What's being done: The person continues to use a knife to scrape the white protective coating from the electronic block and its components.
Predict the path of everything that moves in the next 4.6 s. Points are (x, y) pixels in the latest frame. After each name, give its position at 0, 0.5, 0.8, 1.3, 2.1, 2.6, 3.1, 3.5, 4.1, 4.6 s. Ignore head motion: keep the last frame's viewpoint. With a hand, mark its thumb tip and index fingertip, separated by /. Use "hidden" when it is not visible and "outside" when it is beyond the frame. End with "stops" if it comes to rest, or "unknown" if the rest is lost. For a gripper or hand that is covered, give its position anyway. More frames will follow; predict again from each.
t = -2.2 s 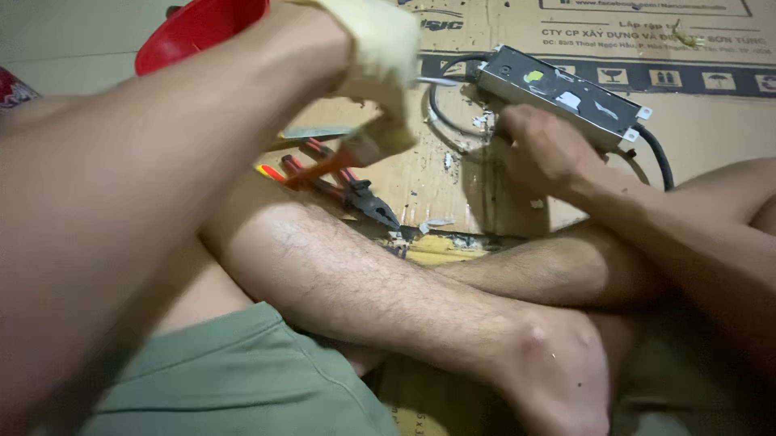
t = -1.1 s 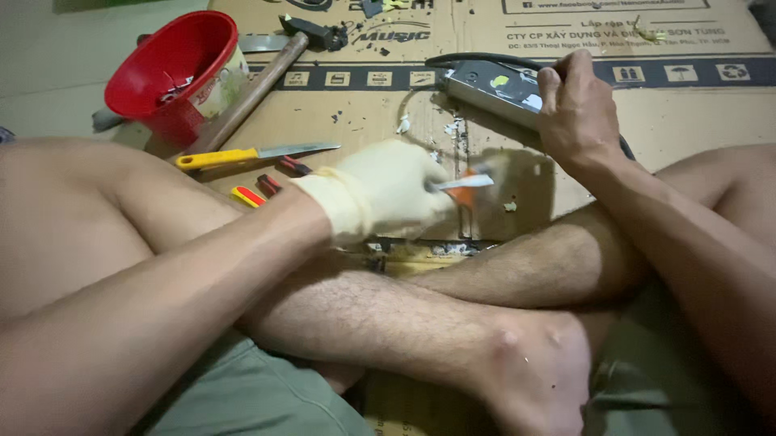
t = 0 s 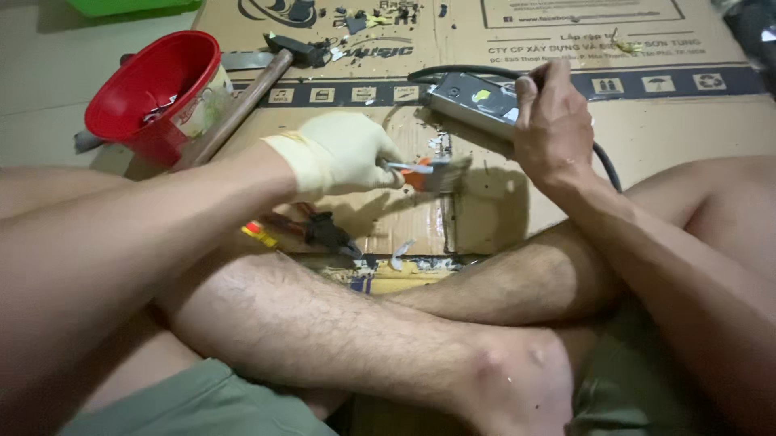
black rectangular electronic block with cables: (500, 110) (499, 112) (503, 111) (498, 110) (451, 157) (466, 155) (456, 153) (458, 158) (439, 201) (436, 203)
paintbrush with orange handle: (416, 177) (411, 156) (331, 69) (286, 129) (388, 162) (435, 144) (511, 170) (310, 154) (285, 159) (285, 159)
small scraping knife with taped handle: (403, 167) (397, 145) (330, 65) (279, 129) (371, 151) (446, 173) (518, 193) (303, 143) (362, 188) (360, 211)
left hand: (400, 179)/(404, 177) (400, 158)/(396, 150) (314, 79)/(303, 90) (294, 133)/(264, 148) (372, 173)/(364, 199) (422, 178)/(420, 175) (504, 193)/(496, 201) (302, 150)/(294, 157) (346, 195)/(340, 200) (361, 191)/(353, 218)
right hand: (527, 74)/(534, 89) (526, 76)/(530, 88) (526, 78)/(530, 91) (480, 146)/(520, 95) (460, 197)/(473, 142) (497, 211)/(540, 153) (493, 209)/(534, 132) (458, 192)/(487, 128) (449, 234)/(454, 174) (430, 232)/(440, 177)

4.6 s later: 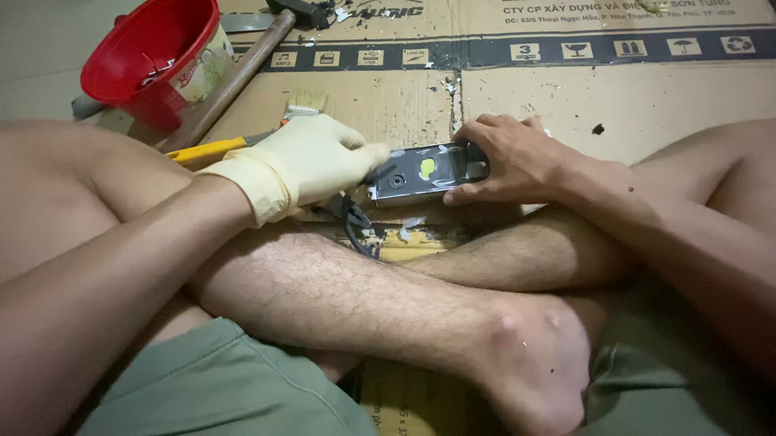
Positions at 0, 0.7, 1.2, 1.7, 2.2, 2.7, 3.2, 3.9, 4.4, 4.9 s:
black rectangular electronic block with cables: (451, 170) (478, 163) (481, 164) (451, 167) stops
small scraping knife with taped handle: (373, 173) (361, 180) (364, 183) (368, 155) (371, 150) (373, 144) (376, 139) (346, 145) (358, 138) hidden
left hand: (376, 152)/(366, 182) (365, 124)/(372, 172) (401, 146)/(393, 168) (356, 145)/(361, 148) (359, 140)/(358, 143) (384, 107)/(378, 117) (379, 121)/(367, 128) (339, 151)/(314, 165) (362, 132)/(335, 143) (387, 115)/(376, 122)
right hand: (444, 199)/(456, 143) (387, 184)/(392, 166) (390, 188)/(392, 170) (428, 193)/(449, 143) (424, 188)/(449, 147) (418, 187)/(446, 152) (419, 180)/(448, 144) (415, 183)/(450, 146) stops

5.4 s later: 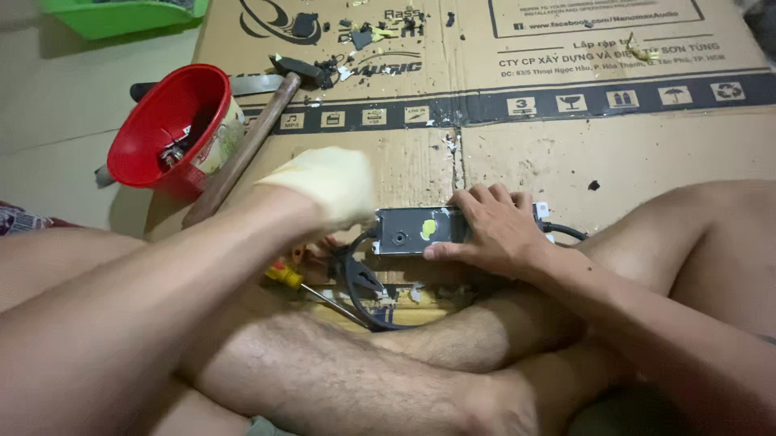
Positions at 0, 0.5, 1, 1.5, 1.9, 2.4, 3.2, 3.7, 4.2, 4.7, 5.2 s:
left hand: (357, 228)/(360, 222) (369, 220)/(358, 207) (369, 215)/(360, 223) (353, 221)/(354, 225) (359, 206)/(352, 215) (353, 217)/(352, 231) (373, 214)/(367, 205) (439, 232)/(432, 234) (367, 221)/(360, 220) (360, 229)/(357, 241) (376, 239)/(377, 244)

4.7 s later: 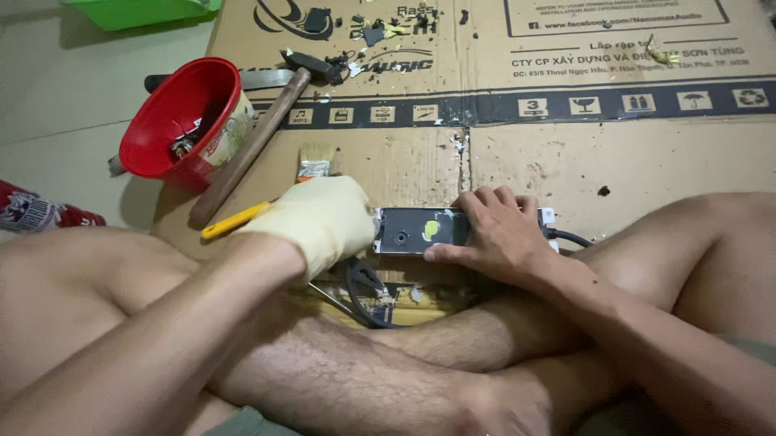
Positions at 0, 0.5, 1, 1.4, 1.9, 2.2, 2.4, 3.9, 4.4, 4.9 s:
left hand: (363, 228)/(359, 239) (378, 239)/(379, 244) (409, 263)/(401, 267) (430, 259)/(418, 262) (367, 233)/(361, 241) (391, 209)/(384, 208) (359, 234)/(351, 229) (380, 246)/(385, 234) (344, 208)/(337, 221) (359, 218)/(354, 225)

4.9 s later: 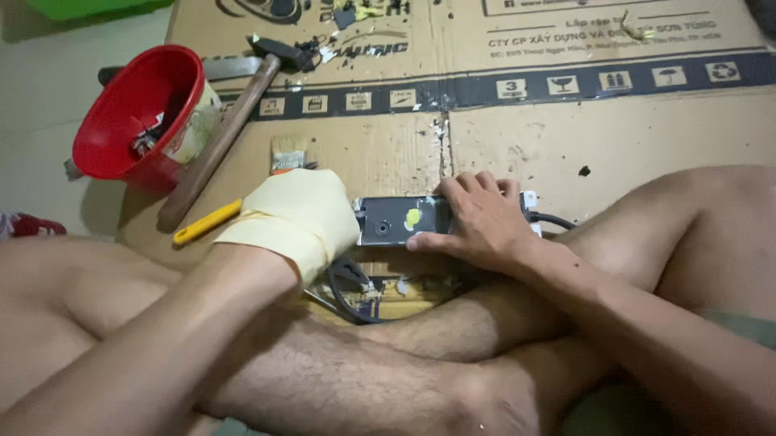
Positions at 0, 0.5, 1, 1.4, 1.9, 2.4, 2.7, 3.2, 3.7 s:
black rectangular electronic block with cables: (438, 218) (433, 216) (433, 216) (432, 215) (434, 216) (434, 213) (434, 214) (428, 218) (431, 200)
left hand: (335, 209)/(331, 217) (354, 205)/(351, 210) (364, 203)/(355, 205) (336, 220)/(331, 239) (367, 221)/(372, 195) (334, 238)/(337, 248) (348, 227)/(336, 225) (316, 233)/(320, 247) (331, 210)/(314, 204)
right hand: (407, 244)/(440, 200) (403, 243)/(437, 199) (404, 243)/(437, 197) (406, 244)/(437, 197) (404, 241)/(434, 197) (406, 241)/(438, 195) (406, 245)/(437, 196) (399, 244)/(431, 198) (402, 218)/(437, 181)

